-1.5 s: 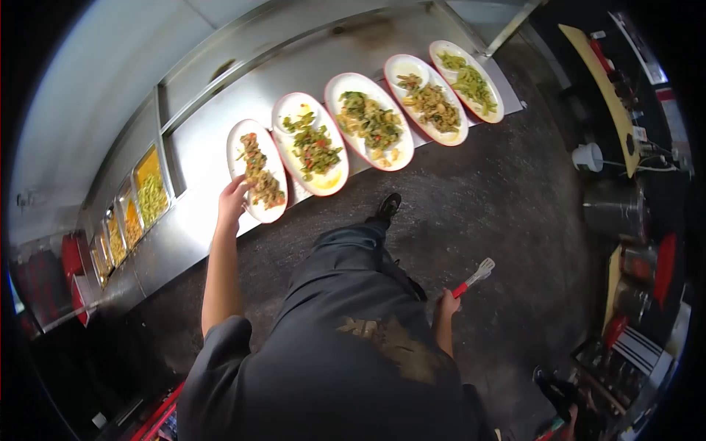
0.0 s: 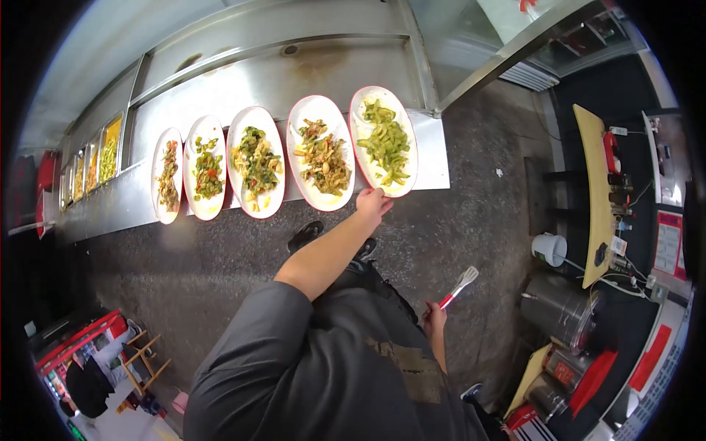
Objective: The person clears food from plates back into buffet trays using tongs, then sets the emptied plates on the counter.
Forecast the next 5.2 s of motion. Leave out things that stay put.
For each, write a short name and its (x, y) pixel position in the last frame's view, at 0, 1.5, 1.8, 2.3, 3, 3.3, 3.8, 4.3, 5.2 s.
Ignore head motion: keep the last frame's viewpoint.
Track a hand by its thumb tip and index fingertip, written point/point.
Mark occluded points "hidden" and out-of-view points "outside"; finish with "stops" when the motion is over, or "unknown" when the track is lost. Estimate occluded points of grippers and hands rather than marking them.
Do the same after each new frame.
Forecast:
red-handled metal tongs: (456, 291) (303, 322) (253, 334) (177, 313) (90, 210) (65, 211) (70, 191) (76, 181) (71, 175)
red-rimmed oval plate (green vegetables): (383, 141) (178, 210) (128, 233) (89, 220) (66, 202) (67, 196) (69, 189) (67, 191) (65, 196)
left hand: (383, 192)/(378, 188) (160, 242)/(171, 227) (123, 261)/(130, 248) (87, 242)/(93, 235) (69, 225)/(73, 218) (69, 219)/(73, 211) (70, 210)/(74, 200) (68, 212)/(73, 204) (66, 217)/(71, 208)
right hand: (430, 301)/(433, 303) (301, 331)/(294, 325) (253, 338)/(249, 334) (174, 319)/(176, 317) (88, 226)/(95, 217) (65, 220)/(67, 207) (72, 199)/(71, 188) (78, 187)/(79, 177) (72, 183)/(75, 171)

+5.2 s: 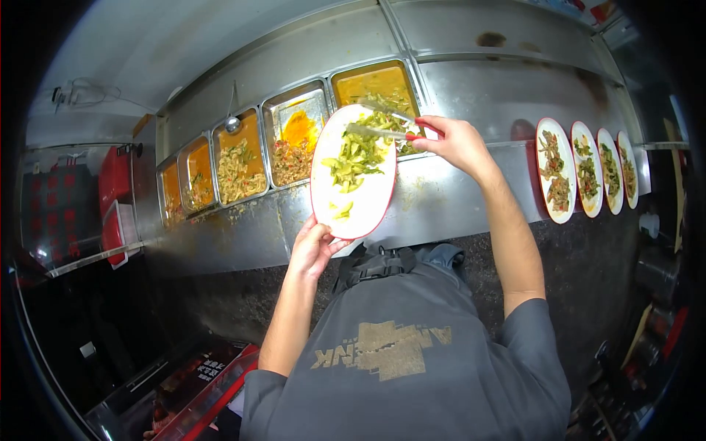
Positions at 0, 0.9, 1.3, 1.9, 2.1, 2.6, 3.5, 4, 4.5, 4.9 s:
red-handled metal tongs: (397, 126) (396, 123) (395, 114) (393, 123) (394, 114) (384, 166) (407, 148) (406, 122) (399, 119) (403, 109)
right hand: (418, 144)/(420, 120) (410, 141)/(415, 118) (407, 130)/(415, 112) (404, 140)/(412, 122) (405, 128)/(410, 108) (405, 184)/(403, 154) (430, 166)/(429, 140) (426, 137)/(424, 112) (417, 133)/(419, 113) (412, 124)/(418, 105)

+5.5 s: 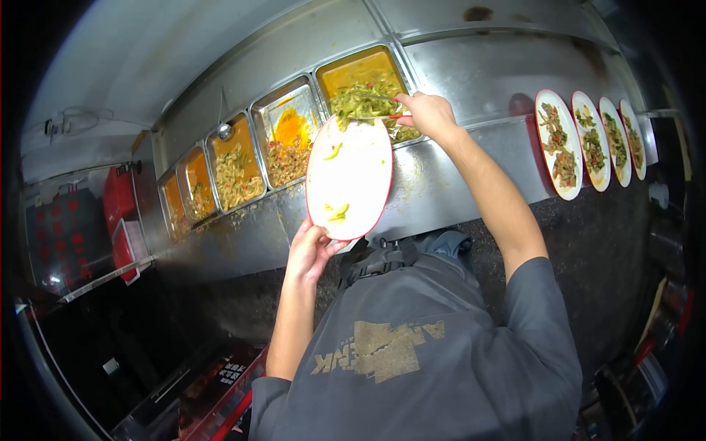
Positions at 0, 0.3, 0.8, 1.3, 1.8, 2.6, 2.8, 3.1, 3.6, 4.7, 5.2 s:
red-handled metal tongs: (388, 107) (387, 93) (387, 97) (392, 96) (380, 126) (387, 160) (388, 164) (397, 135) (395, 131) (407, 107) (398, 111)
left hand: (326, 228)/(327, 209) (325, 230)/(325, 210) (324, 233)/(323, 211) (324, 234)/(323, 213) (328, 230)/(328, 208) (330, 224)/(327, 197) (331, 224)/(330, 198) (332, 225)/(332, 200) (325, 228)/(323, 201) (324, 243)/(322, 217) (321, 243)/(321, 217)
right hand: (399, 123)/(402, 101) (397, 109)/(404, 88) (396, 113)/(401, 90) (404, 113)/(407, 89) (395, 144)/(393, 115) (408, 178)/(404, 144) (406, 182)/(405, 146) (410, 156)/(413, 124) (415, 153)/(418, 120) (428, 121)/(425, 96) (411, 126)/(411, 101)

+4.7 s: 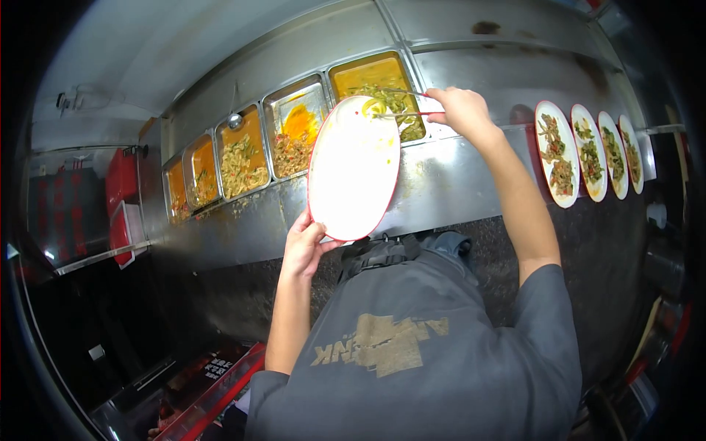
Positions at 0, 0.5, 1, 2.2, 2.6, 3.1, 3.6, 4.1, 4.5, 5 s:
red-handled metal tongs: (413, 104) (404, 109) (409, 103) (406, 114) (415, 114) (429, 137) (424, 117) (419, 109) (388, 128) (373, 247)
red-rimmed oval plate (green vegetables): (354, 169) (351, 169) (348, 171) (349, 166) (350, 165) (347, 162) (353, 170) (342, 185) (292, 184) (250, 228)
left hand: (325, 225)/(324, 201) (322, 224)/(324, 201) (320, 226)/(320, 203) (323, 226)/(319, 201) (326, 222)/(321, 196) (323, 222)/(319, 198) (330, 228)/(324, 201) (321, 241)/(316, 212) (274, 231)/(278, 205) (238, 267)/(248, 246)
right hand: (432, 118)/(430, 95) (415, 123)/(417, 100) (422, 118)/(427, 98) (422, 131)/(426, 108) (427, 131)/(430, 109) (441, 155)/(442, 130) (440, 129)/(435, 108) (433, 128)/(441, 107) (398, 144)/(410, 132) (369, 277)/(382, 265)

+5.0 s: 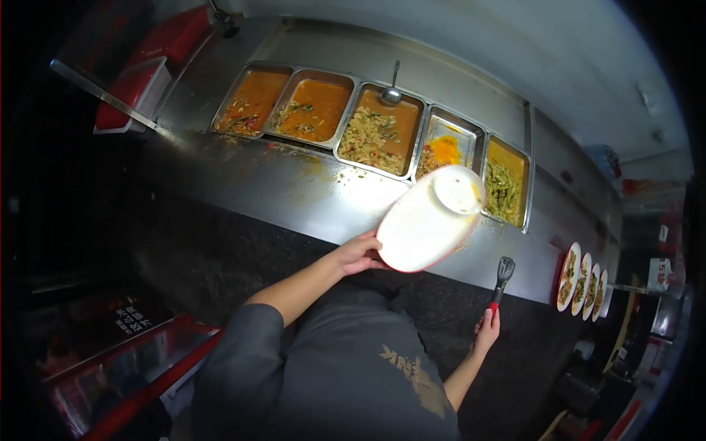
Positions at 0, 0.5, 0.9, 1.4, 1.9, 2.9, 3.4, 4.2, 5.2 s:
red-handled metal tongs: (500, 288) (416, 331) (373, 320) (282, 298) (258, 316) (313, 333) (332, 360) (415, 396) (517, 385)
red-rimmed oval plate (green vegetables): (430, 218) (238, 197) (171, 167) (164, 118) (168, 107) stops
left hand: (382, 247)/(394, 231) (216, 234)/(226, 224) (163, 198)/(169, 191) (152, 144)/(156, 140) (154, 132)/(158, 131) (176, 211)/(182, 208) (213, 243)/(216, 243) (318, 266)/(313, 268) (562, 277)/(558, 275)
right hand: (489, 309)/(494, 304) (401, 348)/(406, 340) (357, 336)/(365, 331) (268, 313)/(271, 302) (246, 326)/(253, 315) (309, 340)/(304, 332) (337, 365)/(328, 354) (423, 395)/(413, 391) (522, 385)/(516, 384)

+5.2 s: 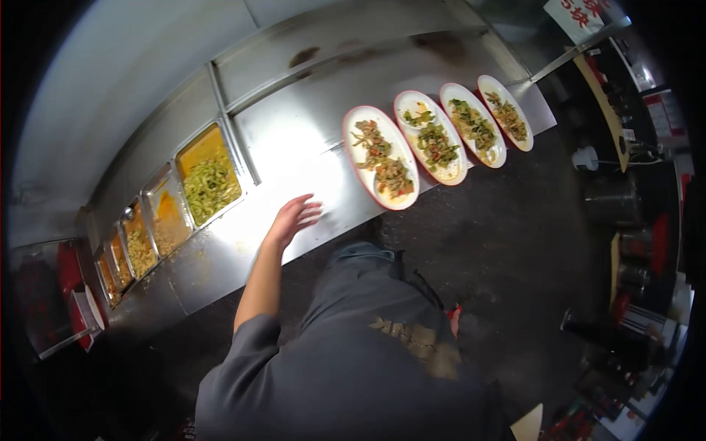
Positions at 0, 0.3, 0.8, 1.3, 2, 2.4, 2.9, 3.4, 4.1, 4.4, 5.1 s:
red-handled metal tongs: (455, 314) (499, 306) (541, 231) (549, 226) (541, 227) (533, 241) (499, 287) (469, 307) (379, 359) (344, 352) (172, 310)
red-rimmed oval plate (brown stir-fry): (505, 112) (505, 112) (505, 112) (505, 112) (499, 107) (485, 99) (394, 148) (278, 254) (210, 326) (190, 347) (150, 319)
left hand: (304, 203)/(312, 197) (448, 157)/(455, 158) (517, 150)/(515, 148) (526, 150)/(521, 154) (510, 138)/(504, 130) (483, 113)/(479, 106) (367, 197)/(367, 172) (271, 313)/(265, 284) (206, 372)/(204, 346) (193, 382)/(189, 362) (157, 355)/(155, 338)
right hand: (464, 309)/(452, 313) (503, 297)/(492, 301) (545, 227)/(536, 232) (552, 223)/(545, 229) (546, 224)/(539, 231) (536, 239)/(527, 245) (498, 288)/(488, 295) (470, 312)/(461, 315) (378, 360)/(377, 368) (342, 359)/(347, 363) (182, 327)/(184, 310)

